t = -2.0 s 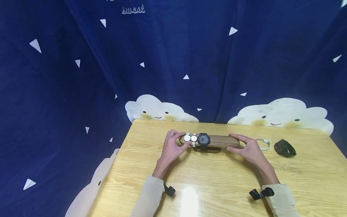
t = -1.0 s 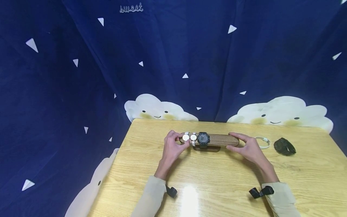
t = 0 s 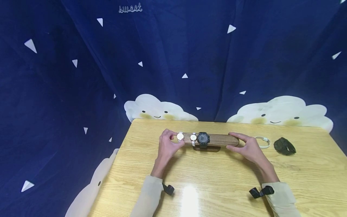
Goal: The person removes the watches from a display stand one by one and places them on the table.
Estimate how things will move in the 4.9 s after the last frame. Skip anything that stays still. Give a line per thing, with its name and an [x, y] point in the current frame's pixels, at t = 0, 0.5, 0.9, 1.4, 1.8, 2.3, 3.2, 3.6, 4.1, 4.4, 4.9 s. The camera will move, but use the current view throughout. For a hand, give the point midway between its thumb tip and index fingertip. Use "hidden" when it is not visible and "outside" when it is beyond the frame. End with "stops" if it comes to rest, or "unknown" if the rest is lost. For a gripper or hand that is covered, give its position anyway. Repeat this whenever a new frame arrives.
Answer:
white watch with silver case: [180, 137] [177, 136] [173, 136] [173, 139] [172, 139] [170, 140] [165, 138] stops
left hand: [182, 138] [179, 137] [175, 138] [175, 140] [173, 141] [171, 141] [175, 134] [180, 133] [189, 135] [192, 137] [194, 138]

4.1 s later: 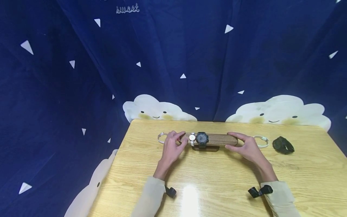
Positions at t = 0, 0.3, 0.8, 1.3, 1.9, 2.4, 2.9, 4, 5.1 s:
white watch with rose-gold case: [192, 138] [192, 138] [192, 138] [192, 138] [191, 139] [185, 137] [179, 135] [164, 133] [155, 139]
left hand: [187, 135] [191, 137] [193, 138] [194, 138] [193, 139] [187, 138] [180, 135] [166, 133] [155, 141]

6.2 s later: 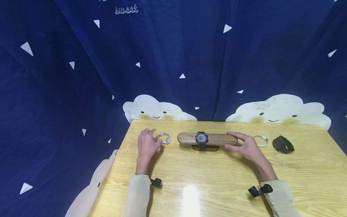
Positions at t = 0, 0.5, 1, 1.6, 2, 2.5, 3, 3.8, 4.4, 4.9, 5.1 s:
black digital watch: [202, 139] [202, 139] [202, 139] [202, 139] [202, 139] [202, 138] [200, 138] [196, 137] [192, 137] [186, 137] [184, 137]
left hand: [159, 134] [174, 132] [183, 132] [193, 137] [200, 140] [203, 139] [201, 139] [198, 138] [194, 139] [188, 138] [185, 138]

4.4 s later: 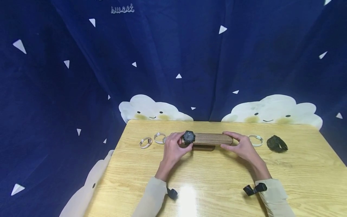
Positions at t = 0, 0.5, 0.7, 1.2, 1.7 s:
black digital watch: [189, 137] [182, 137] [180, 137] [175, 135] hidden
left hand: [190, 139] [184, 138] [182, 138] [176, 136] unknown

